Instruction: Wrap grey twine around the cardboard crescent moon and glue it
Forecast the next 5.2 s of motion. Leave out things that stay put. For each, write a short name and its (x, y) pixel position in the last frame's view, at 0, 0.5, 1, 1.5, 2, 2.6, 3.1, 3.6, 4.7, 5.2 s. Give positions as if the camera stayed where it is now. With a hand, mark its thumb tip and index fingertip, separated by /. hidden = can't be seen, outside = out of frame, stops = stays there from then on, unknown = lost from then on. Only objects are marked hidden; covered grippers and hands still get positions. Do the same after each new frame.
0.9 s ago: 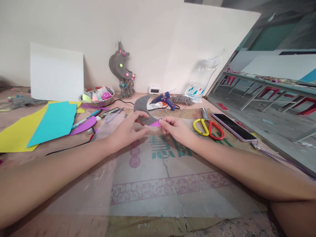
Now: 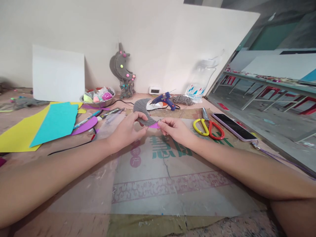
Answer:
twine-wrapped cardboard crescent moon: (141, 111) (143, 113) (152, 118) (153, 116) (155, 112) (137, 114) (140, 121) (137, 111) (142, 114) (145, 117)
left hand: (145, 127)/(146, 120) (147, 127)/(145, 105) (152, 129)/(152, 133) (153, 129)/(151, 136) (148, 128)/(145, 134) (139, 119)/(144, 121) (144, 126)/(150, 120) (144, 115)/(143, 120) (146, 117)/(146, 116) (146, 118)/(146, 112)
right hand: (158, 123)/(164, 132) (159, 120)/(163, 128) (160, 121)/(160, 126) (159, 122)/(159, 128) (164, 120)/(164, 127) (157, 129)/(156, 132) (160, 120)/(160, 126) (162, 117)/(164, 122) (156, 127)/(157, 129) (157, 126)/(157, 128)

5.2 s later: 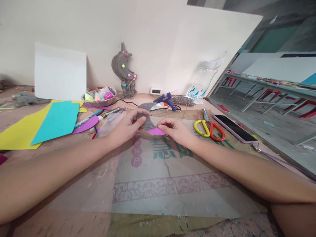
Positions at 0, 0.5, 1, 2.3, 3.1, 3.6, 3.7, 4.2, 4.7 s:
twine-wrapped cardboard crescent moon: (146, 117) (148, 120) (148, 120) (144, 111) (146, 114) (150, 116) (150, 116) (154, 116) (154, 117)
left hand: (147, 118)/(148, 112) (153, 132)/(150, 123) (153, 132)/(150, 126) (150, 124)/(154, 116) (148, 131)/(150, 123) (151, 139)/(153, 131) (151, 139)/(154, 132) (151, 130)/(156, 123) (150, 131)/(155, 124)
right hand: (158, 126)/(158, 128) (160, 123)/(161, 125) (160, 122)/(158, 126) (156, 129)/(157, 133) (165, 116)/(163, 121) (158, 126)/(158, 131) (157, 127)/(158, 132) (158, 123)/(161, 127) (157, 125)/(161, 130)

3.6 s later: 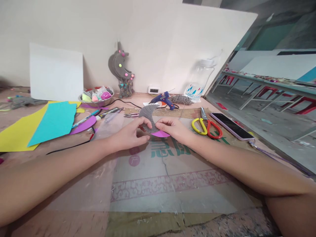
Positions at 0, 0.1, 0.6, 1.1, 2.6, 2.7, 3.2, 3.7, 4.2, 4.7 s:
left hand: (148, 137)/(150, 130) (149, 138)/(152, 130) (149, 129)/(154, 122) (147, 130)/(152, 123) (143, 120)/(146, 120) (143, 121)/(146, 119) (147, 126)/(149, 120) (146, 124)/(148, 121) (145, 121)/(149, 120) (144, 120)/(145, 119)

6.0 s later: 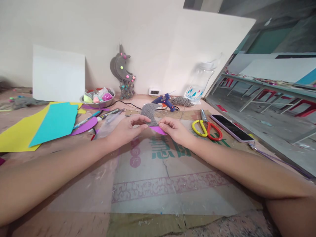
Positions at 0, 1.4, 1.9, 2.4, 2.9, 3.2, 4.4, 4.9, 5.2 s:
twine-wrapped cardboard crescent moon: (149, 115) (144, 123) (144, 114) (142, 112) (145, 114) (139, 109) (136, 108) (141, 110) (141, 111)
left hand: (147, 125)/(149, 122) (152, 128)/(152, 129) (148, 121)/(145, 130) (148, 121)/(144, 129) (150, 124)/(145, 131) (146, 117)/(142, 128) (143, 113)/(141, 125) (146, 117)/(142, 128) unknown
right hand: (159, 124)/(162, 129) (155, 131)/(154, 130) (155, 127)/(155, 132) (151, 131)/(152, 136) (151, 134)/(151, 137) (156, 127)/(153, 132) (157, 126)/(155, 128) (154, 132)/(156, 134) (156, 128)/(155, 132)

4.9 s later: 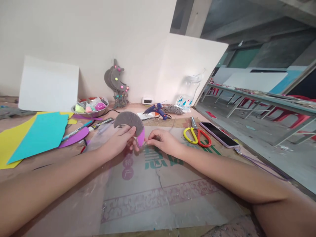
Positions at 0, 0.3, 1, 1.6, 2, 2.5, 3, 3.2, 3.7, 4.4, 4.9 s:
twine-wrapped cardboard crescent moon: (133, 120) (133, 121) (134, 121) (125, 115) (127, 117) (128, 117) (129, 117) (129, 118) (127, 117) stops
blue hot glue gun: (156, 109) (156, 109) (156, 109) (156, 109) (156, 109) (156, 109) (154, 108) (155, 109) (165, 108) (158, 132) (160, 129)
right hand: (146, 141)/(149, 143) (148, 137)/(148, 141) (179, 101)/(176, 112) (162, 123)/(160, 123) (162, 124)/(160, 120) (162, 122)/(159, 125) (159, 114)/(160, 112) (155, 116)/(158, 114) (160, 115)/(159, 116) (154, 137)/(156, 140) (156, 133)/(158, 142)

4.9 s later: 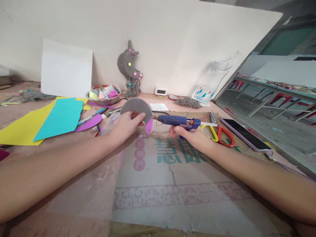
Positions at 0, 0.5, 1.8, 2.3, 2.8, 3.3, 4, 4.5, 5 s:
blue hot glue gun: (179, 122) (174, 128) (173, 129) (173, 128) (174, 126) (176, 124) (177, 122) (177, 122) (185, 107)
right hand: (173, 126)/(173, 136) (166, 134)/(173, 134) (165, 135)/(170, 134) (166, 133)/(171, 132) (166, 132)/(171, 131) (168, 129)/(173, 130) (169, 127)/(172, 126) (169, 126)/(171, 124) (178, 111)/(178, 112)

